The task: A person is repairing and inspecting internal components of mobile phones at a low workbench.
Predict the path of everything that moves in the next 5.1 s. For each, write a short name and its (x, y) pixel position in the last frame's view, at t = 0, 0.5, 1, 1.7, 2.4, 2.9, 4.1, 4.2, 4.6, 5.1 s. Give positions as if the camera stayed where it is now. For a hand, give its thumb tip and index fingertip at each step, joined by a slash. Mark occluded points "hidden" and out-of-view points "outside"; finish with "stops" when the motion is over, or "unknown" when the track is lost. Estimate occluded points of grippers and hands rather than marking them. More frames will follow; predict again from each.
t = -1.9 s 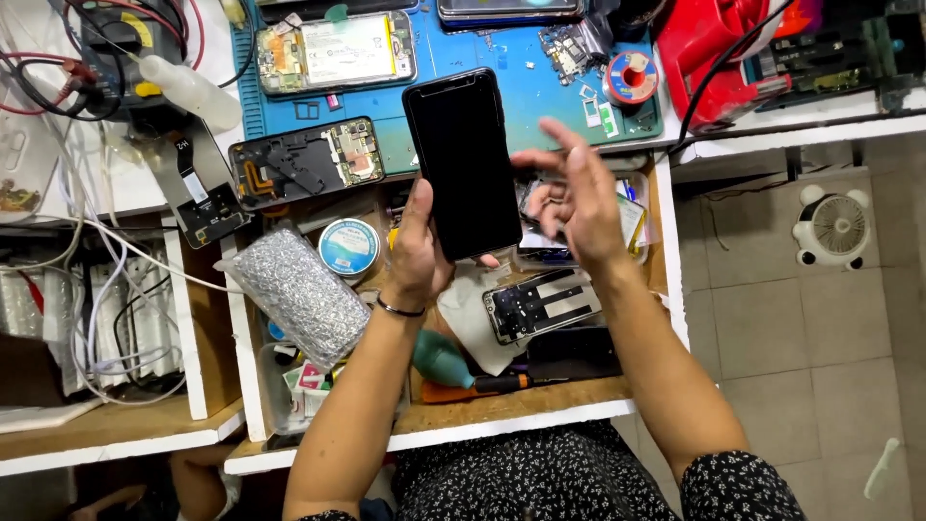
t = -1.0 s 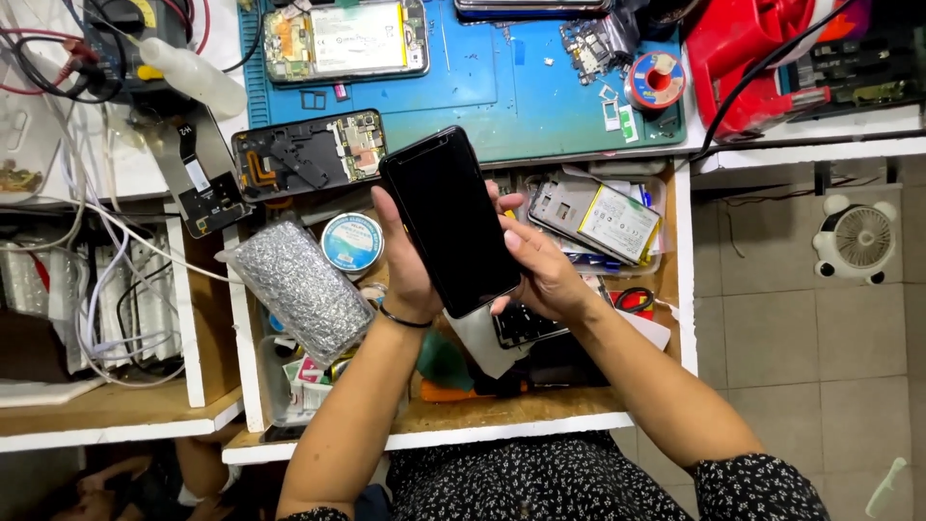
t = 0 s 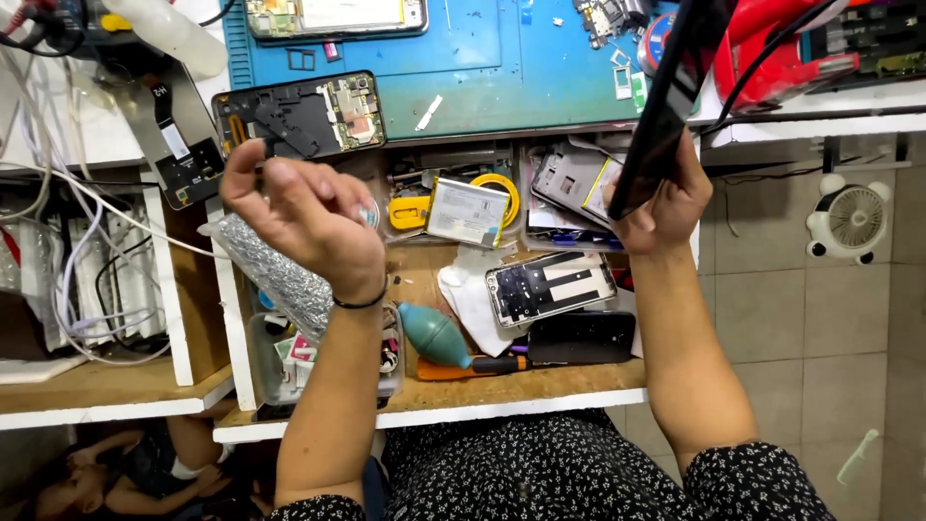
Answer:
black smartphone: (668, 98) (728, 109) (721, 126) (695, 124) (637, 99) (520, 119) (545, 135) (539, 134) (549, 136) (554, 128)
left hand: (273, 167)/(254, 142) (231, 176)/(213, 144) (250, 189)/(143, 158) (244, 180)/(161, 159) (377, 165)/(360, 113) (462, 169)/(463, 123) (539, 264)/(493, 133) (532, 256)/(485, 127) (521, 242)/(487, 130) (517, 241)/(497, 142)
right hand: (690, 136)/(655, 127) (714, 129)/(713, 86) (714, 135)/(713, 90) (716, 135)/(693, 107) (649, 147)/(617, 118) (572, 168)/(550, 128) (597, 157)/(568, 140) (594, 160)/(562, 143) (596, 161)/(565, 139) (604, 157)/(563, 134)

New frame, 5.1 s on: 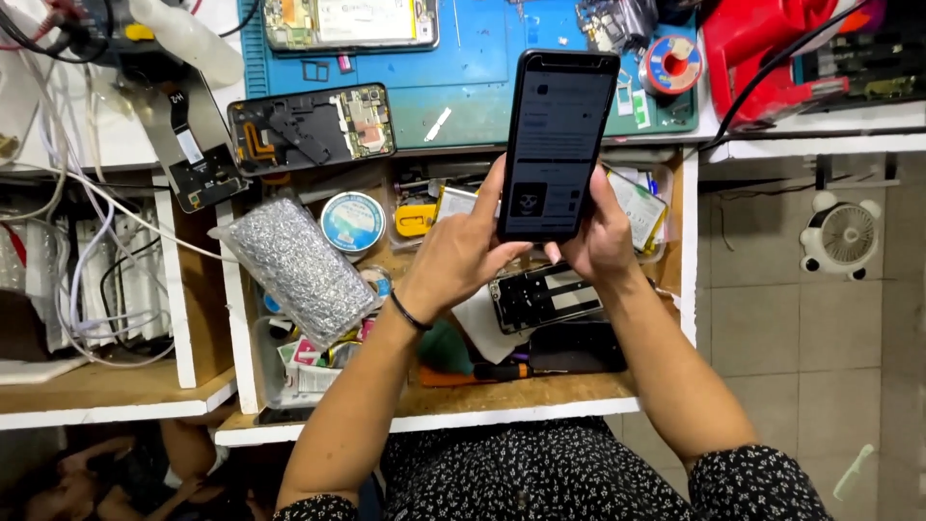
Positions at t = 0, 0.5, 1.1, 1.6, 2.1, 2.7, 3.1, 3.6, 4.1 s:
black smartphone: (556, 146) (553, 157) (546, 169) (515, 199) (526, 192) (524, 196) (525, 200) (528, 174) (567, 155)
left hand: (520, 252)/(502, 158) (526, 259)/(501, 159) (521, 236)/(489, 148) (477, 207)/(449, 128) (456, 207)/(459, 126) (456, 217)/(458, 130) (456, 217)/(457, 130) (465, 213)/(465, 124) (466, 215)/(510, 162)
right hand: (603, 173)/(564, 151) (653, 161)/(552, 157) (642, 174)/(546, 171) (615, 180)/(519, 191) (621, 181)/(519, 197) (621, 180)/(518, 190) (621, 180)/(516, 192) (622, 178)/(529, 182) (617, 169)/(564, 157)

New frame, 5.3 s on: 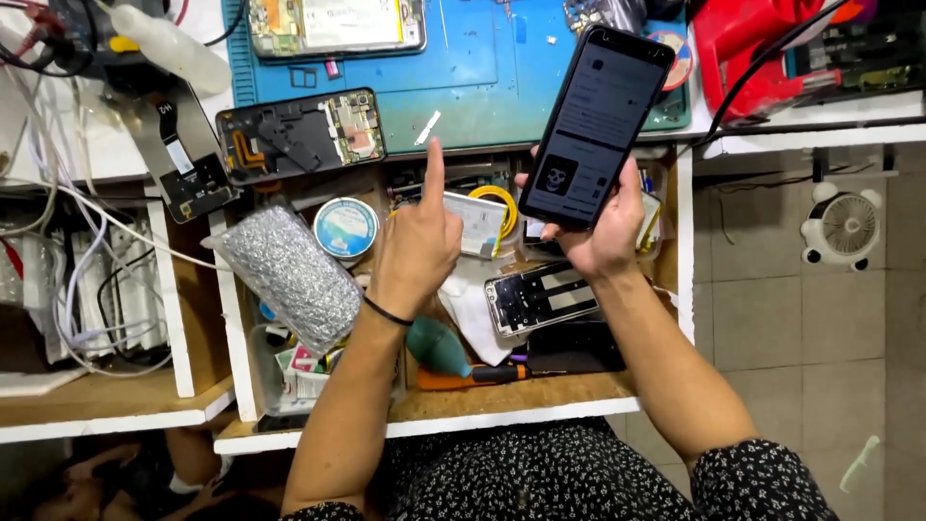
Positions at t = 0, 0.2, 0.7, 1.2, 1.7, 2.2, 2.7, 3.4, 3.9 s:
black smartphone: (596, 127) (580, 134) (501, 181) (237, 294) outside (77, 336) (88, 345) stops
left hand: (445, 223)/(432, 147) (442, 223)/(427, 145) (537, 258)/(454, 153) (261, 300)/(279, 262) (36, 351)/outside (100, 309)/(72, 327) (363, 321)/(299, 398) (504, 295)/(503, 247) (509, 296)/(496, 256)
right hand: (631, 154)/(569, 137) (622, 158)/(557, 145) (549, 221)/(499, 211) (537, 223)/(554, 166) (515, 229)/(531, 183) (522, 239)/(534, 189) (659, 269)/(620, 258) outside (783, 109)/outside

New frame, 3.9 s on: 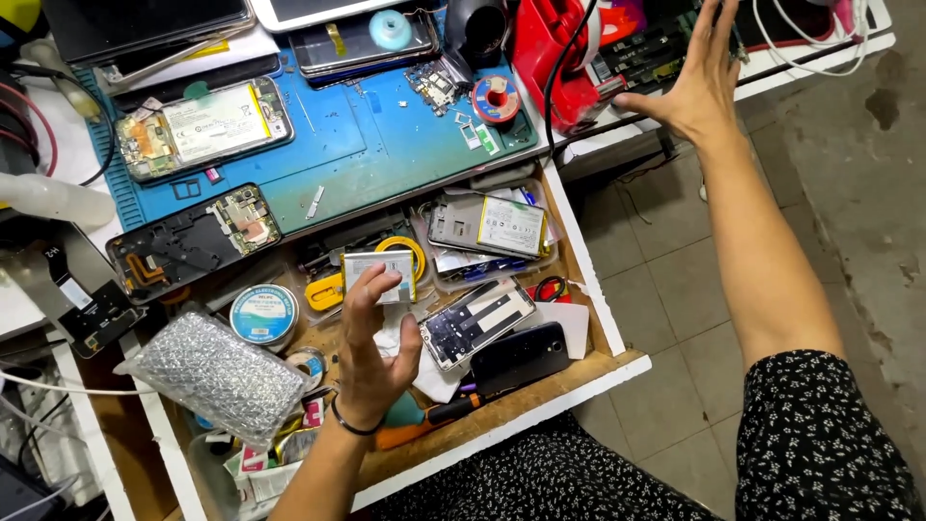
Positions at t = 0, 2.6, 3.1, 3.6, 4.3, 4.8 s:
circuit board holder with blue edge: (658, 52) hidden (715, 200) (588, 244) (429, 239) (397, 170)
left hand: (412, 317)/(370, 281) (394, 201)/(339, 142) (395, 192)/(348, 133) (391, 207)/(346, 148) (353, 199)/(302, 145) (358, 206)/(307, 147)

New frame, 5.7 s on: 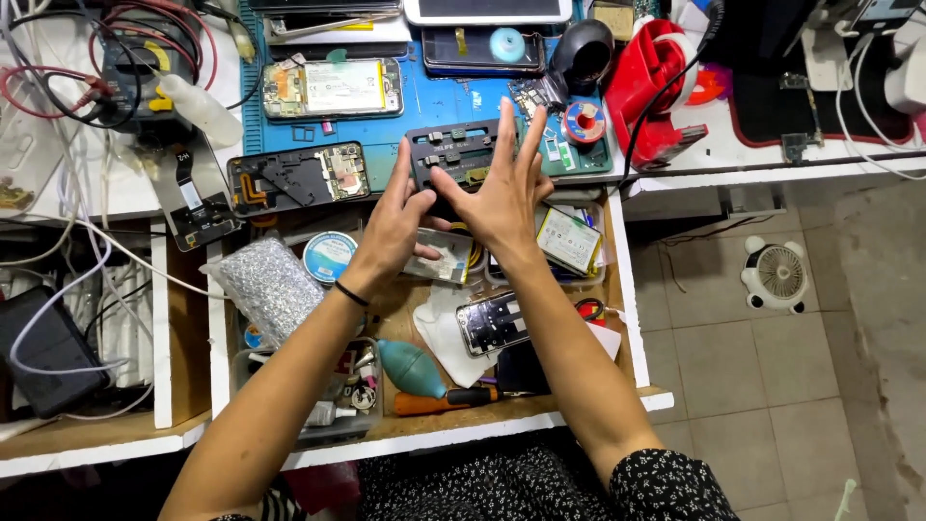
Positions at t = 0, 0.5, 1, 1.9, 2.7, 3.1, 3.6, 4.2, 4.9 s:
left hand: (426, 198)/(402, 139) (426, 200)/(402, 123) (420, 199)/(401, 130) (407, 201)/(383, 130) (416, 215)/(395, 142) (476, 326)/(498, 304) (467, 342)/(481, 330) (464, 350)/(478, 341) (460, 351)/(474, 337)
right hand: (429, 176)/(505, 99) (509, 165)/(535, 96) (512, 175)/(534, 104) (522, 199)/(544, 121) (511, 207)/(527, 126) (475, 133)/(475, 116) (459, 117)/(473, 125) (466, 126)/(465, 113) (461, 104)/(466, 98)

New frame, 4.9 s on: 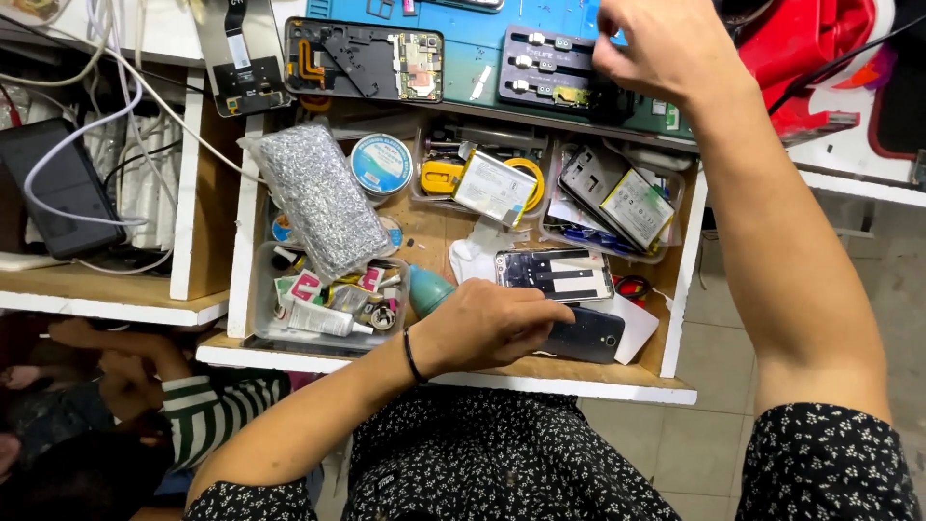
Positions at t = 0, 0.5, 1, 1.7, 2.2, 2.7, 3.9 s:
right hand: (610, 35)/(618, 29) (621, 146)/(603, 159) (508, 216)/(501, 231) (469, 245)/(466, 260) (468, 244)/(467, 264) (467, 243)/(466, 263) (467, 245)/(461, 256)

